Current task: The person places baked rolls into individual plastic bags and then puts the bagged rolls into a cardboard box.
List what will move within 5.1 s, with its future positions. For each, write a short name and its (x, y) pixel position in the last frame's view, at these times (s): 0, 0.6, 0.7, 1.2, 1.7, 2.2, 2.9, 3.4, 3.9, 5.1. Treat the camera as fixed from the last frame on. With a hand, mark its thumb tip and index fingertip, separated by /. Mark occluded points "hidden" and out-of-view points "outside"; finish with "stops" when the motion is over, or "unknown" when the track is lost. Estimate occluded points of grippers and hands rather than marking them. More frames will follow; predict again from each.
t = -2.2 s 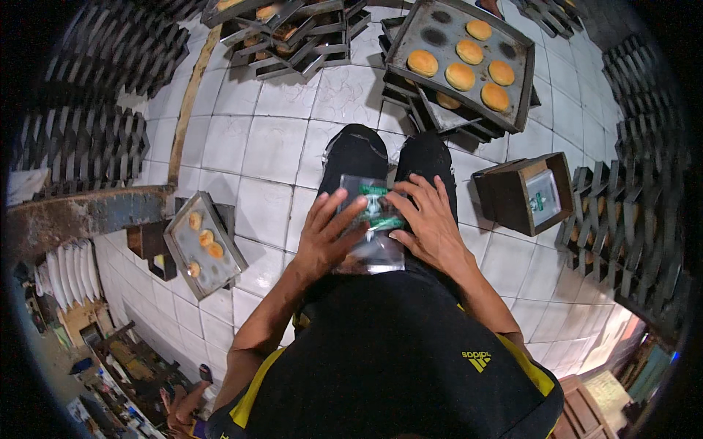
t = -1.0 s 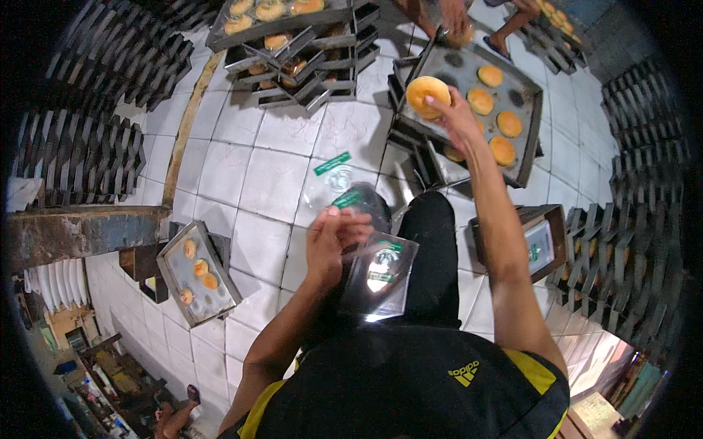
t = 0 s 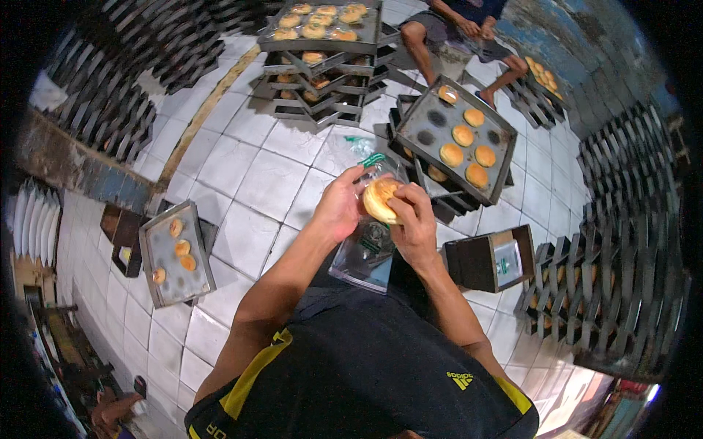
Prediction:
golden baked roll: (382, 200) (339, 166) (344, 166) (341, 194) (364, 218) (362, 202) (422, 134) stops
clear plastic bag with green label: (368, 165) (337, 166) (345, 165) (342, 195) (365, 213) (362, 203) (422, 134) stops
clear plastic bag with green label: hidden hidden hidden hidden hidden hidden hidden (365, 248) (373, 249) (362, 184)
stack of clear plastic bags: (366, 255) (366, 255) (366, 255) (366, 255) (366, 255) (366, 255) (356, 263) (363, 259) (368, 272) (366, 265)
left hand: (355, 168)/(374, 172) (330, 161)/(350, 152) (333, 161)/(354, 153) (309, 173)/(342, 173) (334, 170)/(345, 177) (330, 197)/(332, 207) (351, 245)/(358, 233) (343, 250)/(347, 242) (356, 247)/(349, 256) (352, 188)/(356, 198)
right hand: (390, 215)/(387, 202) (353, 198)/(345, 172) (354, 195)/(348, 174) (358, 227)/(366, 215) (375, 177)/(381, 185) (380, 215)/(379, 218) (382, 261)/(387, 227) (385, 244)/(401, 217) (394, 262)/(394, 261) (453, 148)/(462, 154)

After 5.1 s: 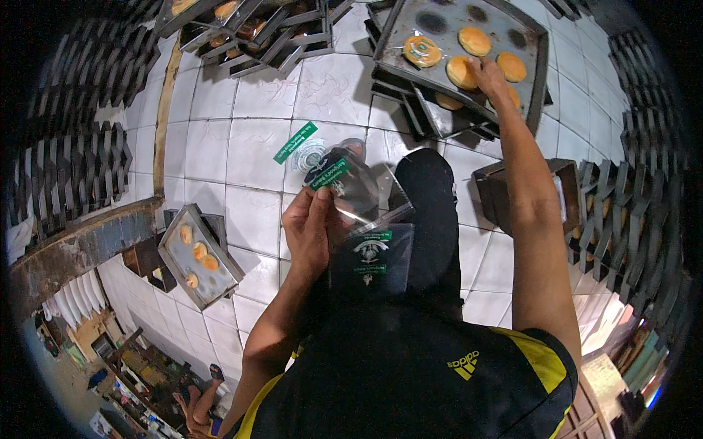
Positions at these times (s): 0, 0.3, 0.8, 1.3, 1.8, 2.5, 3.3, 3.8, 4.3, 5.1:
golden baked roll: (462, 72) (448, 71) (384, 161) (328, 224) (297, 204) (282, 154) (277, 158) (274, 162) (306, 152) (316, 151)
clear plastic bag with green label: (335, 176) (315, 153) (285, 118) (297, 130) (294, 133) (317, 109) (298, 146) (294, 151) (314, 151) (324, 153)
left hand: (321, 189)/(332, 198) (314, 185)/(331, 183) (271, 171)/(276, 171) (262, 172)/(274, 175) (263, 189)/(291, 173) (249, 176)/(288, 139) (234, 179)/(267, 150) (226, 188)/(257, 157) (245, 182)/(296, 152) (258, 176)/(296, 153)
right hand: (465, 58)/(478, 62) (440, 72)/(456, 64) (407, 199)/(389, 130) (343, 243)/(335, 224) (323, 242)/(293, 226) (301, 215)/(282, 202) (329, 330)/(346, 320) (331, 297)/(342, 286) (311, 272)/(310, 256) (320, 269)/(321, 264)

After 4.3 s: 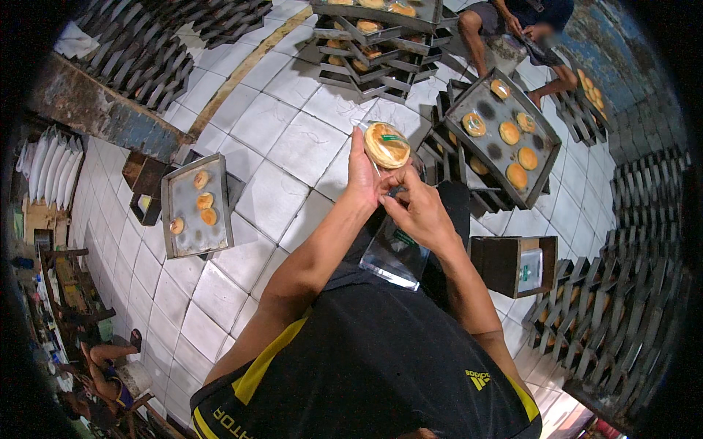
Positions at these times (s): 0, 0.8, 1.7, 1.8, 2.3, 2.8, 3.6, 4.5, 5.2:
golden baked roll: (387, 145) (389, 150) (396, 174) (393, 175) (400, 185) (403, 158) (500, 151) stops
golden baked roll: (516, 176) (516, 176) (516, 176) (516, 176) (516, 176) (516, 176) (516, 176) (517, 175) (517, 151)
clear plastic bag with green label: (387, 150) (391, 157) (396, 174) (393, 175) (401, 180) (403, 158) (500, 151) stops
clear plastic bag with green label: hidden hidden hidden hidden hidden hidden hidden (379, 152) (382, 139)
left hand: (353, 129)/(394, 134) (362, 132)/(393, 134) (369, 146)/(400, 150) (370, 147)/(393, 150) (388, 138)/(393, 149) (368, 135)/(370, 147) (396, 215)/(407, 188) (376, 159)/(377, 171) (373, 146)/(380, 153)
right hand: (386, 199)/(395, 185) (386, 207)/(390, 201) (409, 197)/(424, 178) (414, 186)/(422, 174) (422, 156)/(426, 165) (440, 146)/(441, 166) (479, 194)/(493, 176) (519, 179)/(523, 179) (521, 158)/(521, 150)

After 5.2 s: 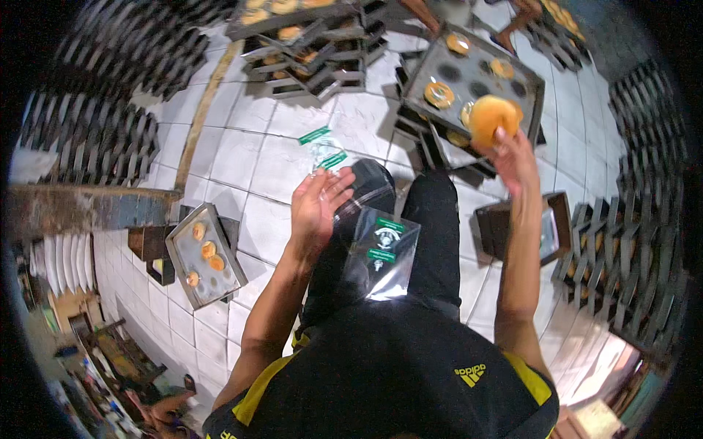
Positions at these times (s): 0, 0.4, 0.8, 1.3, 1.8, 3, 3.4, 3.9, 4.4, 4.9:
golden baked roll: (493, 121) (391, 195) (335, 177) (343, 144) (344, 194) (500, 120) (511, 129) stops
clear plastic bag with green label: (330, 159) (359, 140) (338, 154) (348, 143) (350, 188) (500, 120) (511, 129) stops
clear plastic bag with green label: hidden hidden hidden hidden hidden hidden hidden (382, 231) (396, 230) (419, 208)
left hand: (320, 172)/(332, 176) (337, 158)/(358, 165) (316, 190)/(334, 173) (295, 153)/(338, 135) (299, 177)/(325, 165) (365, 215)/(357, 188) (362, 247)/(369, 233) (361, 240)/(367, 244) (366, 253)/(361, 258) (359, 277)/(344, 274)
right hand: (499, 129)/(499, 116) (398, 216)/(388, 206) (345, 220)/(326, 194) (338, 223)/(339, 217) (354, 213)/(356, 200) (497, 178)/(508, 169) (407, 247)/(417, 217) (401, 250)/(409, 232) (411, 250)/(412, 242) (441, 225)/(435, 224)

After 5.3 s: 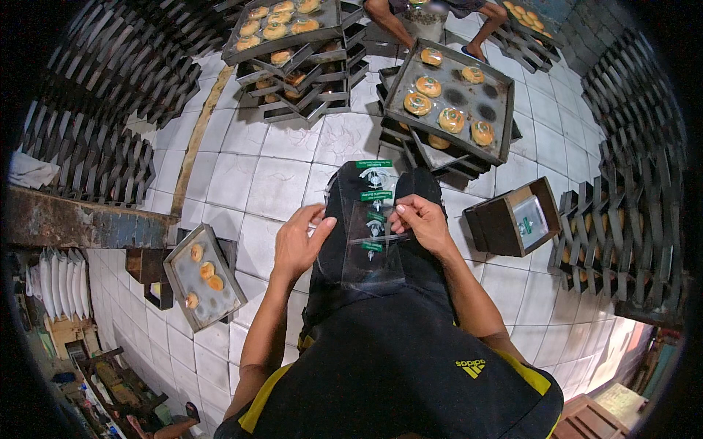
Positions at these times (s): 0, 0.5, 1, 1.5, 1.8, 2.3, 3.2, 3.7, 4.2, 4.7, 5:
golden baked roll: (438, 142) (438, 142) (438, 142) (427, 136) (430, 129) (373, 173) (340, 154) (322, 168) (365, 195) (360, 183) (387, 196)
clear plastic bag with green label: (373, 195) (347, 159) (343, 176) (338, 170) (343, 155) (374, 144) (351, 159) (331, 173) (368, 190) (362, 182) (388, 196)
left hand: (332, 219)/(324, 210) (342, 166)/(349, 171) (339, 168)/(349, 174) (337, 162)/(347, 168) (331, 157)/(341, 161) (344, 151)/(368, 152) (298, 156)/(332, 143) (290, 170)/(321, 157) (323, 167)/(337, 165) (314, 189)/(322, 197) (343, 191)/(347, 195)
right hand: (401, 206)/(394, 207) (436, 156)/(430, 155) (460, 134)/(460, 132) (421, 140)/(433, 138) (438, 132)/(432, 123) (379, 194)/(371, 176) (342, 265)/(349, 261) (370, 257)/(384, 242) (367, 166)/(372, 168) (382, 182)/(389, 195) (391, 200)/(391, 193)

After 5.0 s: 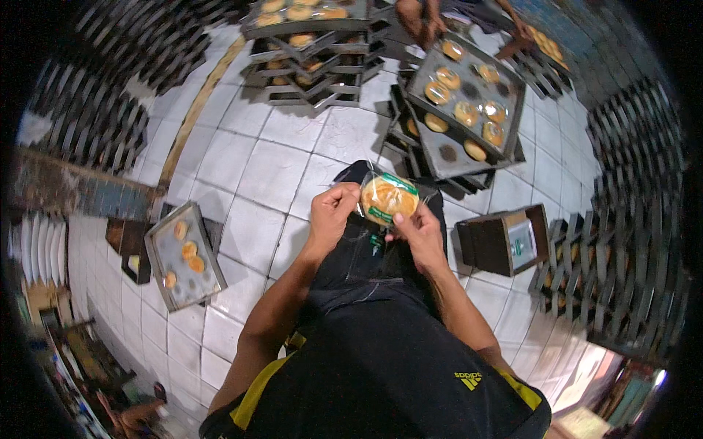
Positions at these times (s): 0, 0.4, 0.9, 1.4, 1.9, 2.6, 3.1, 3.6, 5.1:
golden baked roll: (389, 200) (447, 155) stops
golden baked roll: (475, 150) (475, 150) (475, 150) (475, 150) (472, 147) (386, 198) (341, 180) (335, 149) (347, 200)
clear plastic bag with green label: (389, 200) (447, 155) stops
clear plastic bag with green label: hidden (379, 250) (404, 249) (345, 166) (346, 171) (357, 147) (338, 158) (337, 145) (348, 195)
left hand: (353, 191)/(356, 195) (367, 239)/(364, 227) (384, 249)/(389, 253) (345, 174)/(353, 183) (348, 176)/(355, 182) (356, 146)/(362, 155) (339, 176)/(344, 163) (325, 147)/(343, 138) (321, 167)/(339, 173)
right hand: (402, 208)/(401, 201) (428, 211)/(444, 187) (434, 227)/(429, 220) (474, 164)/(470, 168) (469, 147)/(483, 148) (402, 211)/(397, 196) (356, 209)/(343, 181) (349, 177)/(340, 154) (370, 174)/(373, 173)

